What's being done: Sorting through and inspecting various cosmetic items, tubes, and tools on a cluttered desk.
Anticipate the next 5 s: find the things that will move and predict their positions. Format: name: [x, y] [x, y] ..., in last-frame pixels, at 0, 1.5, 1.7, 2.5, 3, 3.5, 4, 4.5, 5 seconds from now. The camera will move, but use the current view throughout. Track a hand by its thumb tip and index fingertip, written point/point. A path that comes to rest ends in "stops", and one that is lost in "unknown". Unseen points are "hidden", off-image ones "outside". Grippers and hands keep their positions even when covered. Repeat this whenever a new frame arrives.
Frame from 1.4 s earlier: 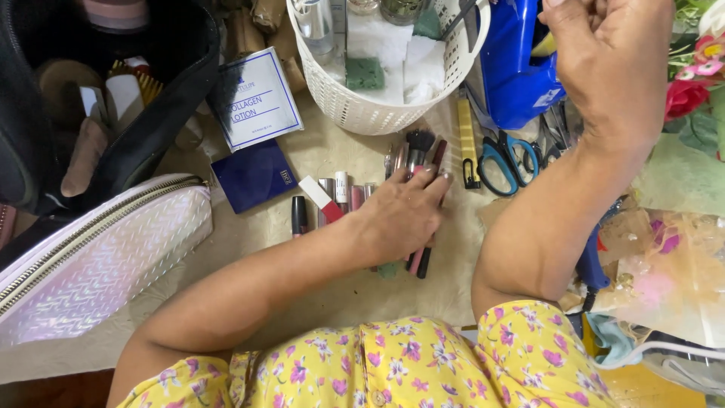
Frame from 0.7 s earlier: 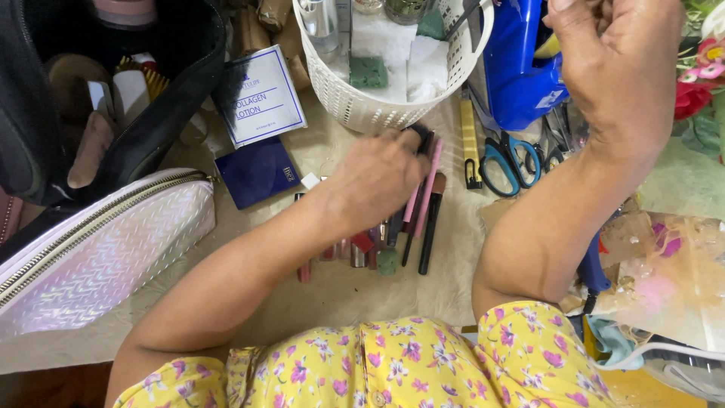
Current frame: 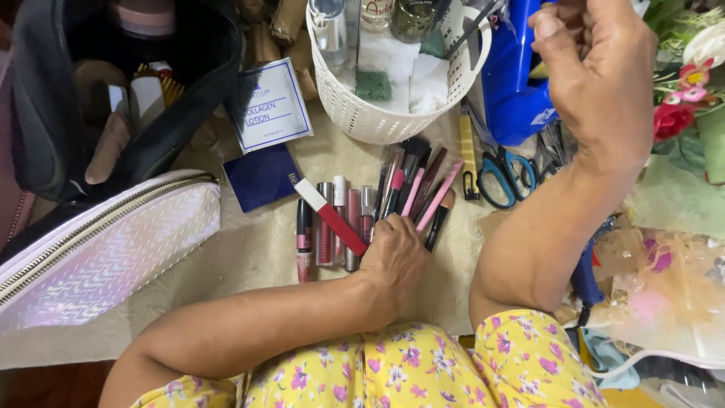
pink cosmetic pen: [439, 196] [433, 181] [433, 181] [433, 181] [433, 181] [433, 181] [433, 181] [433, 181] [439, 178]
thin black cosmetic pencil: hidden [539, 2] [499, 10] [484, 20] [483, 20] [485, 19] [478, 20] stops
left hand: [409, 260]/[391, 251] [426, 54]/[422, 22] [412, 48]/[405, 16] [406, 52]/[401, 15] [403, 52]/[398, 16] [401, 53]/[396, 16] [413, 75]/[409, 39] [431, 207]/[442, 207] [427, 214]/[442, 198]
right hand: [543, 13]/[544, 15] outside [512, 1]/outside [484, 21]/[481, 19] [481, 20]/[487, 6] [487, 8]/[483, 4] [483, 9]/outside outside outside

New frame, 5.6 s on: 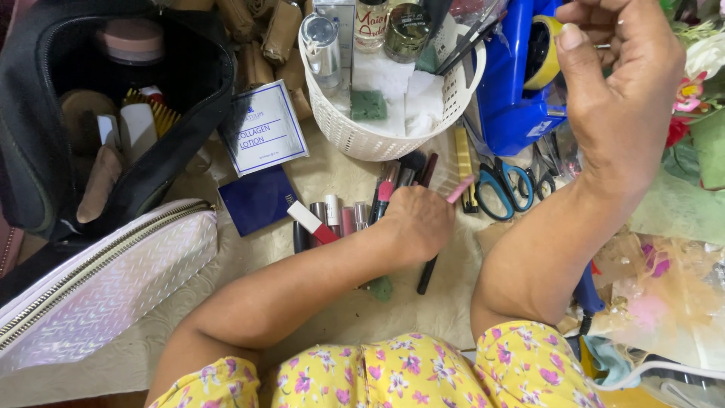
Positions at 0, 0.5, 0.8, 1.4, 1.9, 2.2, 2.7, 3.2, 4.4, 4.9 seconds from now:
pink cosmetic pen: [444, 206] [501, 126] [487, 94] [492, 107] [485, 102] [505, 123] hidden outside [367, 266] [378, 245]
left hand: [429, 221]/[441, 214] [444, 182]/[434, 173] [431, 153]/[417, 144] [447, 157]/[432, 150] [437, 152]/[425, 144] [444, 172]/[437, 177] [405, 250]/[406, 253] [386, 299]/[406, 302] [367, 242]/[385, 237] [367, 243]/[385, 240]
right hand: [568, 26]/[572, 6] [572, 34]/[552, 22] [530, 65]/[518, 34] [537, 49]/[536, 47] [546, 32]/[532, 45] [565, 27]/[544, 47] [646, 74]/[627, 71] [436, 219]/[424, 178] [554, 84]/[561, 117] [576, 105]/[570, 119]

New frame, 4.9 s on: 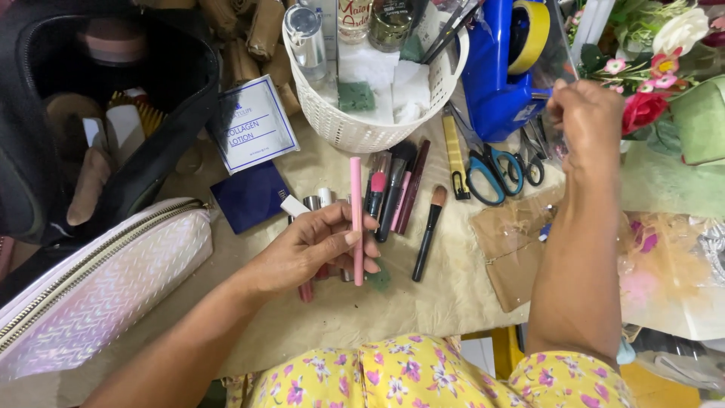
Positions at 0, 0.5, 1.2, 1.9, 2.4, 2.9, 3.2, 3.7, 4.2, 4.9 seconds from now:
piece of clear tape: [547, 93] [544, 97] [541, 99] [538, 102] [530, 112] [423, 201] [368, 213] [361, 217] stops
left hand: [357, 234]/[375, 230] [357, 235]/[375, 232] [357, 238]/[377, 229] [356, 239]/[376, 230] [352, 232]/[375, 224] [346, 233]/[362, 191] stops
right hand: [555, 89]/[550, 103] [547, 101]/[543, 118] [541, 103]/[535, 125] [534, 104]/[523, 127] [529, 111]/[518, 131] [437, 197]/[427, 220] [378, 206]/[376, 231] [365, 210]/[364, 234] stops

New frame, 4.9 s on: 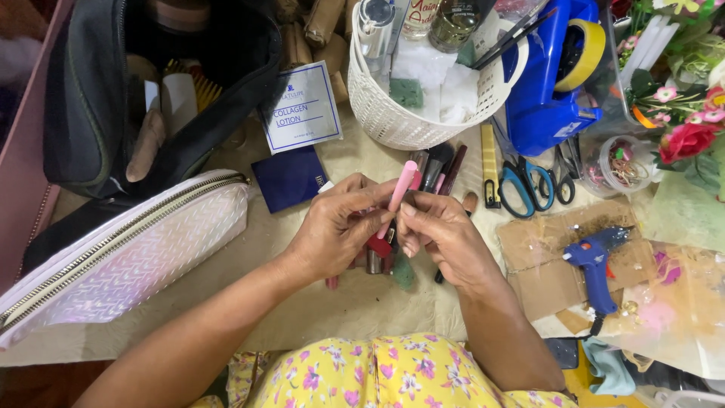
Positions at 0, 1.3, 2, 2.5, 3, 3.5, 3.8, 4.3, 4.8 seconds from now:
pink cosmetic pen: [397, 199] [393, 201] [384, 209] [381, 212] [370, 188] [375, 194] [375, 193] [375, 186] [373, 184]
left hand: [391, 213]/[401, 178] [395, 220]/[402, 179] [384, 207]/[392, 189] [380, 207]/[390, 194] [371, 188]/[373, 164] [384, 201]/[383, 178] [388, 205]/[382, 183] [388, 199]/[390, 192] [385, 197]/[390, 190]
right hand: [399, 202]/[399, 223] [394, 210]/[388, 228] [390, 211]/[377, 215] [387, 208]/[381, 216] [403, 206]/[394, 182] [388, 209]/[379, 206] [390, 216]/[379, 226] [395, 212]/[375, 228] [396, 212]/[378, 229]

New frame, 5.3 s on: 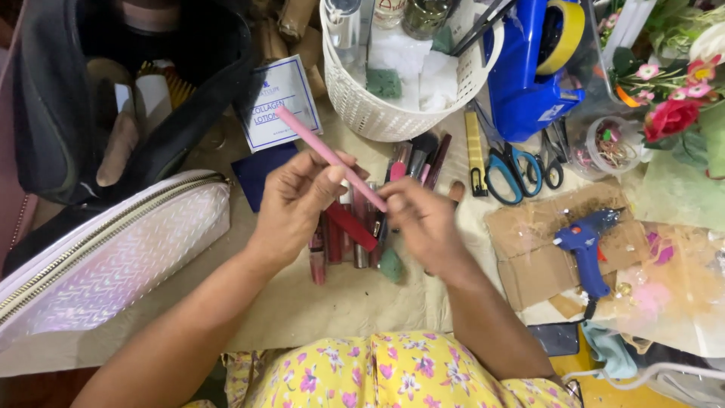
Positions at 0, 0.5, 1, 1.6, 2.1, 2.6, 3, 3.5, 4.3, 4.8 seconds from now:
pink cosmetic pen: [332, 159] [328, 156] [332, 161] [336, 161] [335, 162] [339, 164] [349, 171] [356, 178] [350, 173] [337, 166]
green floral wire stem: hidden hidden hidden hidden hidden outside [523, 198] [458, 195] [414, 163] [397, 178]
green floral wire stem: hidden hidden hidden hidden hidden outside [534, 191] [453, 214] [430, 204] [430, 204]
left hand: [346, 167]/[356, 157] [335, 169]/[349, 160] [337, 171]/[350, 164] [341, 173]/[353, 164] [340, 173]/[352, 165] [343, 176]/[356, 167] [353, 184]/[368, 174] [363, 188]/[376, 178] [349, 178]/[371, 165] [339, 174]/[361, 161]
right hand: [398, 197]/[384, 204] [721, 177]/[703, 172] [708, 81]/[683, 74] [648, 83]/[644, 61] [660, 57]/[662, 56] outside [572, 128]/[566, 145] [465, 158]/[449, 154] [488, 147]/[477, 136] [435, 179]/[418, 184]

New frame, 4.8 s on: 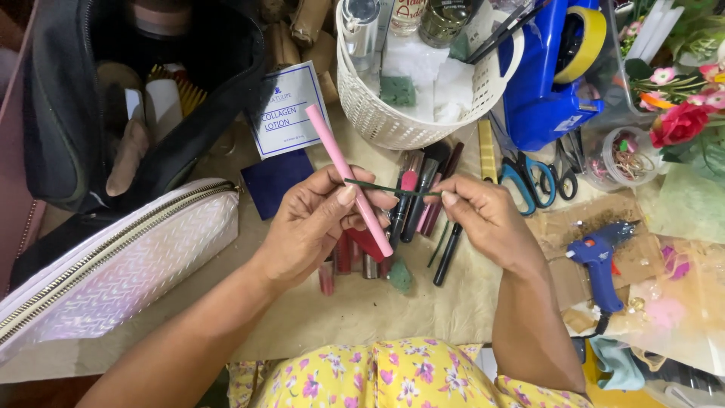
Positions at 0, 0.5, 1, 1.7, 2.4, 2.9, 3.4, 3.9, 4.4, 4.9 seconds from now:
pink cosmetic pen: [350, 180] [339, 176] [338, 177] [351, 178] [340, 157] [339, 157] [344, 158] [333, 152] [339, 161] [342, 165]
green floral wire stem: [410, 192] [408, 186] [409, 183] [443, 197] [418, 194] [401, 201] [400, 203] [405, 197] [396, 204] [399, 207]
left hand: [352, 189]/[374, 175] [343, 184]/[360, 174] [342, 185]/[357, 176] [354, 188]/[373, 169] [341, 176]/[360, 142] [339, 172]/[360, 151] [345, 175]/[362, 148] [344, 169]/[352, 138] [354, 177]/[360, 150] [359, 181]/[364, 155]
right hand: [448, 192]/[430, 196] [457, 183]/[443, 203] [467, 176]/[452, 193] [463, 191]/[446, 193] [424, 206]/[415, 198] [411, 207]/[400, 206] [412, 209]/[401, 208] [417, 203]/[401, 205] [406, 209]/[387, 212] [403, 210]/[386, 217]

